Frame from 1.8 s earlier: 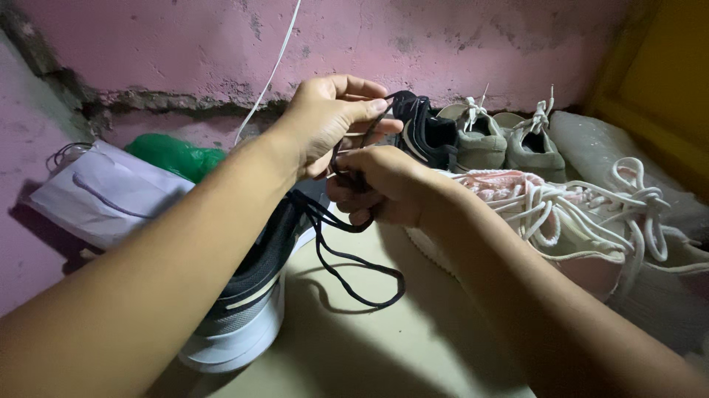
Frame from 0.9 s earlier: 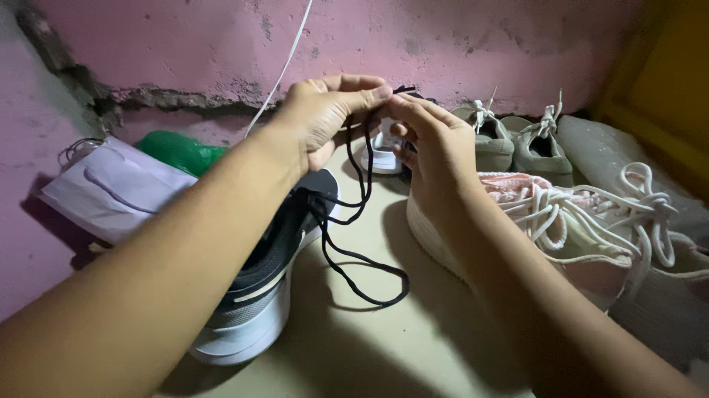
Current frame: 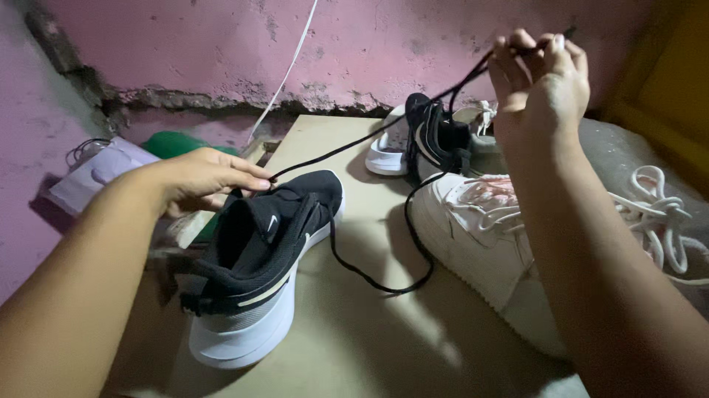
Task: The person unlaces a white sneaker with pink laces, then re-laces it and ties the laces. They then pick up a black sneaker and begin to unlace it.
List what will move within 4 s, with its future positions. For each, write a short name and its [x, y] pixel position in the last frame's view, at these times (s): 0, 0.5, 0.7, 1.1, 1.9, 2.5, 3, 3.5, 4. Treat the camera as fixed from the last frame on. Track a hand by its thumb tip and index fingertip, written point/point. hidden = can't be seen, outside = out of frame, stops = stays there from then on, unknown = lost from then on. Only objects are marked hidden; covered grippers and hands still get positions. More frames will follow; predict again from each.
black sneaker with white sole: [264, 260] [266, 252] [278, 261] [282, 266] [311, 258] [307, 256] [257, 244] [280, 183] [285, 200]
black shoelace: [427, 171] [411, 151] [408, 175] [415, 167] [318, 154] [353, 130] [396, 221] [485, 114] [484, 124]
left hand: [259, 187]/[267, 182] [246, 149]/[249, 164] [269, 172]/[270, 184] [292, 190]/[286, 194] [293, 180]/[283, 185] [275, 170]/[268, 171] [271, 187]/[285, 153] [267, 145]/[284, 109] [306, 151]/[301, 139]
right hand: [559, 41]/[548, 37] [540, 61]/[525, 65] [537, 58]/[520, 63] [536, 53]/[522, 60] [332, 178]/[339, 176] [415, 78]/[414, 81] [690, 55]/[684, 53] outside outside

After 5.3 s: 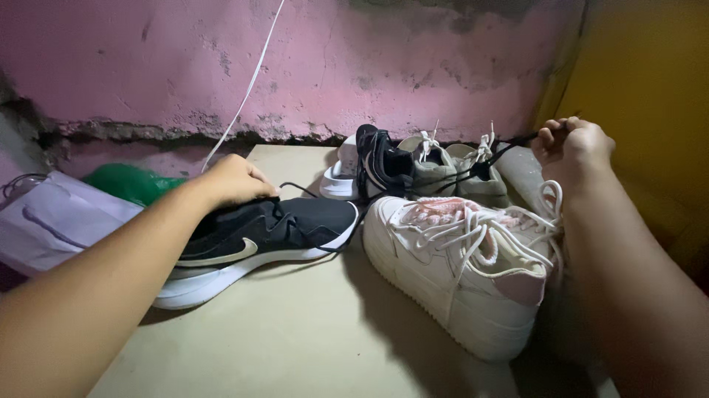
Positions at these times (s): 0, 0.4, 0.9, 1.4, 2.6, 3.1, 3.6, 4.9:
black sneaker with white sole: [253, 241] [246, 247] [240, 233] [242, 245] [277, 245] [294, 255] [294, 255] [296, 275]
black shoelace: [432, 185] [432, 188] [414, 169] [418, 183] [402, 191] [360, 224] [244, 201] [262, 217]
left hand: [272, 194]/[264, 191] [272, 200]/[267, 205] [249, 168]/[239, 166] [238, 213]/[214, 235] [239, 202]/[250, 200] [274, 133]/[279, 147] [202, 165]/[196, 181] [252, 229]/[245, 221]
right hand: [570, 124]/[566, 124] [574, 126]/[568, 125] [579, 130]/[573, 126] [611, 135]/[606, 128] [409, 59]/[402, 65] [389, 99]/[379, 103] [347, 160]/[338, 157] [288, 199]/[284, 194]

